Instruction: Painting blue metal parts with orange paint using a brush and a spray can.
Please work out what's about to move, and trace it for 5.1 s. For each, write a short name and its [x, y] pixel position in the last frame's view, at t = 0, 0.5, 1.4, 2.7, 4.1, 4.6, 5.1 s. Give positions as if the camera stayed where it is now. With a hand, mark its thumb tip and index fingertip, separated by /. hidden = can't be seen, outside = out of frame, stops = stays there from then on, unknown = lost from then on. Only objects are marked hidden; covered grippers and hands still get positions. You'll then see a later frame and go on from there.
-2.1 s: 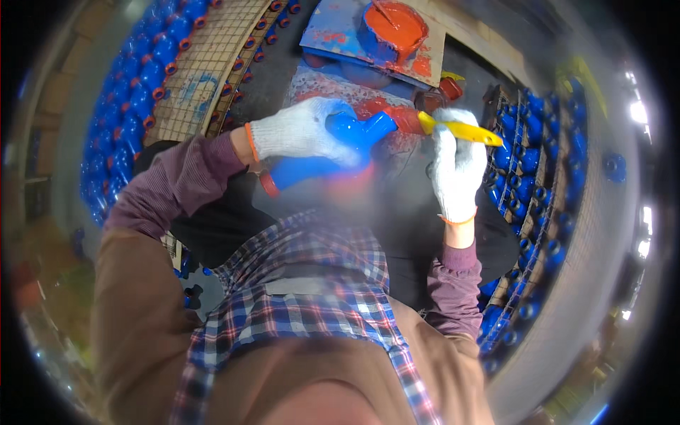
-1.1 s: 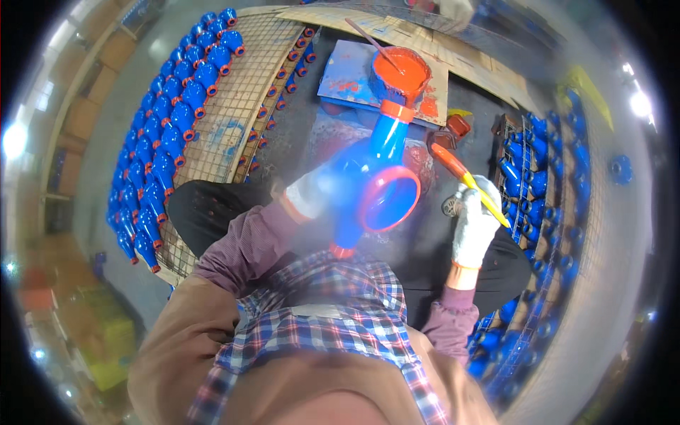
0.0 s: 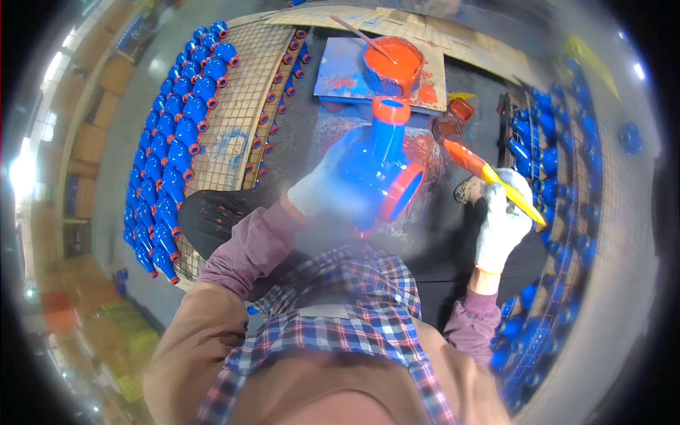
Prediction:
blue metal valve body: [377, 175] [392, 171] [389, 173] [168, 170] [197, 287] [190, 281] [190, 281]
yellow-handled paintbrush: [492, 177] [509, 187] [483, 154] [445, 109] hidden [470, 82] [630, 138]
left hand: [363, 192]/[379, 141] [384, 216]/[389, 132] [386, 213]/[387, 141] [153, 165]/[181, 125] [195, 269]/[175, 278] [209, 221]/[196, 216] [221, 205]/[210, 197]
right hand: [495, 187]/[501, 176] [509, 196]/[523, 187] [482, 167]/[498, 151] [430, 96]/[421, 81] [418, 91]/[412, 77] [469, 116]/[459, 97] [621, 157]/[620, 141]

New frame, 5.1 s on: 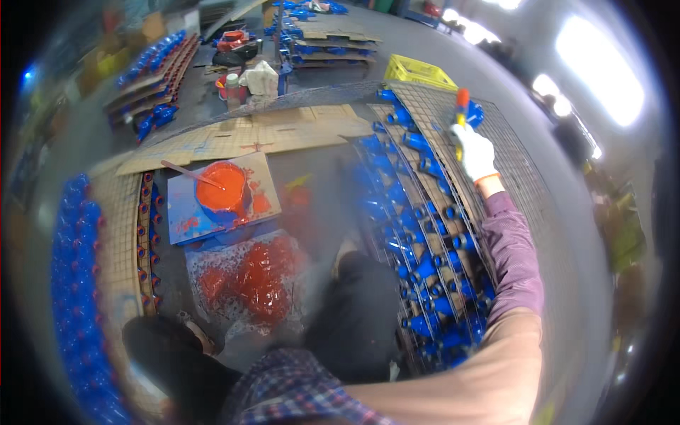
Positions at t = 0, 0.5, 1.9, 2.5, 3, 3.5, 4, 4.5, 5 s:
blue metal valve body: [474, 113] [471, 111] [196, 334] [216, 333] [219, 327] [224, 334] [235, 342] [211, 326] [226, 341]
yellow-handled paintbrush: [461, 119] [457, 107] [305, 246] [311, 247] [258, 254] [279, 275] [297, 271] [279, 256] [271, 247]
left hand: [146, 363]/[134, 359] [149, 387]/[142, 384] [177, 306]/[219, 300] [237, 349]/[217, 307] [216, 334]/[227, 302] [237, 347]/[222, 304] [204, 319]/[238, 312] [217, 328]/[259, 316] [237, 341]/[229, 307]
right hand: [459, 141]/[452, 129] [451, 119]/[456, 117] [327, 225]/[300, 229] [316, 240]/[310, 241] [246, 241]/[260, 244] [275, 276]/[271, 266] [304, 272]/[301, 259] [288, 265]/[285, 249] [273, 251]/[269, 232]

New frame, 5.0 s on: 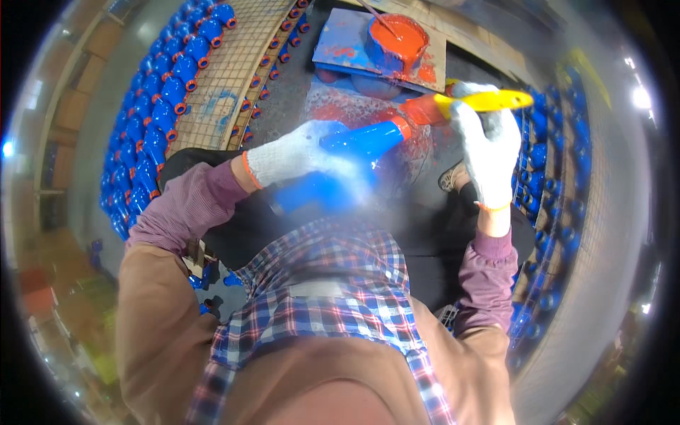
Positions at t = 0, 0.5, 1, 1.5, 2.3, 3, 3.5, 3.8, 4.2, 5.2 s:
blue metal valve body: [342, 168] [343, 176] [343, 144] [340, 115] [307, 102] [382, 121] [397, 146] [394, 138] [378, 121] [373, 117]
yellow-handled paintbrush: [457, 105] [442, 137] [461, 144] [494, 132] [420, 47] [468, 84] [457, 88] [484, 129] [463, 154] [435, 150]
left hand: [345, 177]/[354, 140] [322, 147]/[344, 143] [324, 125]/[368, 117] [295, 77]/[357, 82] [284, 77]/[314, 84] [357, 152]/[380, 157] [371, 179]/[391, 189] [370, 155]/[398, 153] [391, 159]/[363, 95] [355, 81]/[369, 91]
right hand: [456, 109]/[463, 90] [440, 146]/[447, 133] [463, 153]/[470, 141] [508, 138]/[506, 127] [416, 42]/[431, 49] [480, 73]/[468, 86] [463, 74]/[459, 76] [485, 125]/[489, 112] [459, 156]/[470, 145] [430, 162]/[441, 153]

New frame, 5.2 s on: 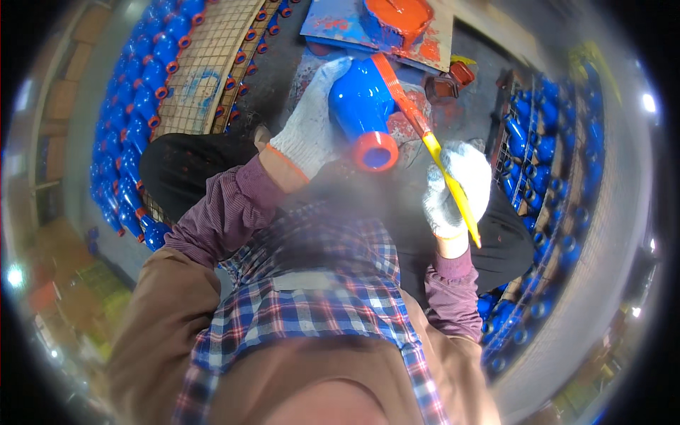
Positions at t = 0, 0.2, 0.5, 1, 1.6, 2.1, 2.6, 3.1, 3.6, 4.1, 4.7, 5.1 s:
blue metal valve body: [363, 103] [359, 88] [345, 86] [364, 116] [365, 134] [337, 152] [341, 134] [359, 132] [368, 129] [364, 128] [334, 98] [337, 103]
yellow-handled paintbrush: [435, 149] [431, 143] [452, 149] [507, 64] [449, 73] [459, 118] [449, 113] [468, 138] [501, 165] [496, 168] [456, 157] [436, 155]
left hand: [342, 62]/[361, 72] [368, 103]/[350, 64] [329, 80]/[366, 76] [372, 147]/[376, 87] [350, 149]/[383, 104] [356, 155]/[367, 122] [326, 114]/[384, 126] [349, 126]/[383, 102] [353, 189]/[372, 79] [358, 174]/[365, 86] [291, 71]/[363, 79] [301, 80]/[375, 91]
right hand: [427, 162]/[441, 154] [436, 165]/[445, 150] [451, 165]/[459, 151] [518, 56]/[514, 56] [446, 63]/[457, 60] [458, 122]/[464, 108] [452, 128]/[458, 111] [468, 147]/[471, 136] [508, 177]/[514, 164] [495, 174]/[510, 168] [454, 168]/[466, 159] [432, 168]/[441, 156]

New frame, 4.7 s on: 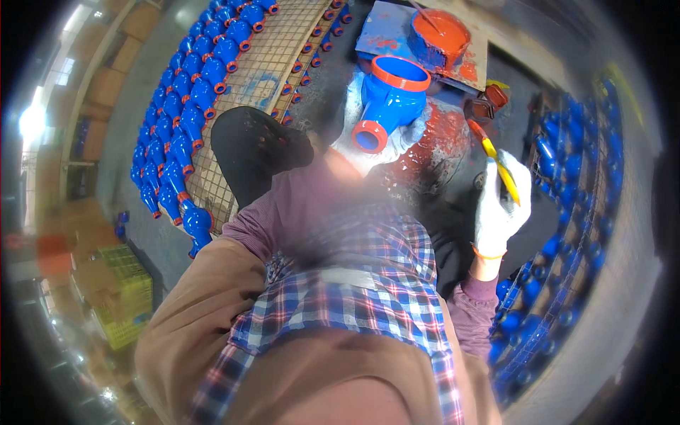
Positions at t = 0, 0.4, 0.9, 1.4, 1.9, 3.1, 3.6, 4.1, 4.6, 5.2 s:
blue metal valve body: [391, 101] [394, 105] [395, 109] [391, 97] [309, 46] [204, 214] hidden hidden hidden hidden
yellow-handled paintbrush: [493, 155] [477, 151] [465, 150] [467, 150] [486, 134] [490, 79] [599, 143] [622, 277] [622, 290] [602, 229]
wire mesh sheet with cardboard: [627, 228] [627, 228] [627, 228] [627, 228] [627, 228] [627, 228] [627, 228] [608, 325] [616, 340] hidden
left hand: [357, 73]/[416, 87] [363, 83]/[426, 97] [378, 91]/[429, 103] [353, 70]/[413, 80] [260, 28]/[326, 22] [212, 195]/[206, 191] [213, 153]/[191, 148] [250, 109]/[236, 96] [243, 115]/[235, 107] [251, 107]/[241, 98]
right hand: [492, 166]/[501, 155] [473, 164]/[481, 151] [462, 170]/[466, 148] [468, 171]/[472, 148] [487, 155]/[493, 138] [493, 116]/[492, 92] [579, 159]/[578, 149] [602, 279]/[611, 273] [600, 289]/[615, 283] [584, 246]/[588, 237]

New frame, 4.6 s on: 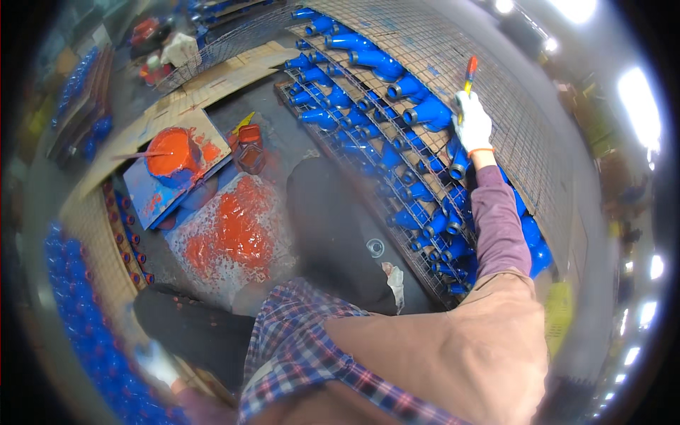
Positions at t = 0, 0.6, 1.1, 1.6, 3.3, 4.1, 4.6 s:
blue metal valve body: [429, 113] [435, 111] [387, 151] [203, 237] [170, 255] [181, 247] [181, 248]
yellow-handled paintbrush: [467, 89] [399, 96] [450, 56] [171, 137] [208, 264] [218, 268] [215, 269]
metal spray can: [375, 249] [375, 249] [375, 249] [375, 249] [375, 249] [362, 194] [235, 262]
wire mesh sheet with cardboard: [505, 117] [326, 131] stops
left hand: [148, 345]/[138, 345] [144, 336]/[134, 337] [107, 293]/[95, 285] [149, 236]/[184, 206] [145, 256]/[178, 232] [143, 249]/[173, 218] [145, 251]/[170, 218]
right hand: [454, 116]/[456, 97] [404, 122]/[398, 115] [422, 118]/[450, 92] [177, 157]/[177, 139] [376, 206]/[376, 193] [367, 194]/[380, 166] [229, 248]/[213, 187]

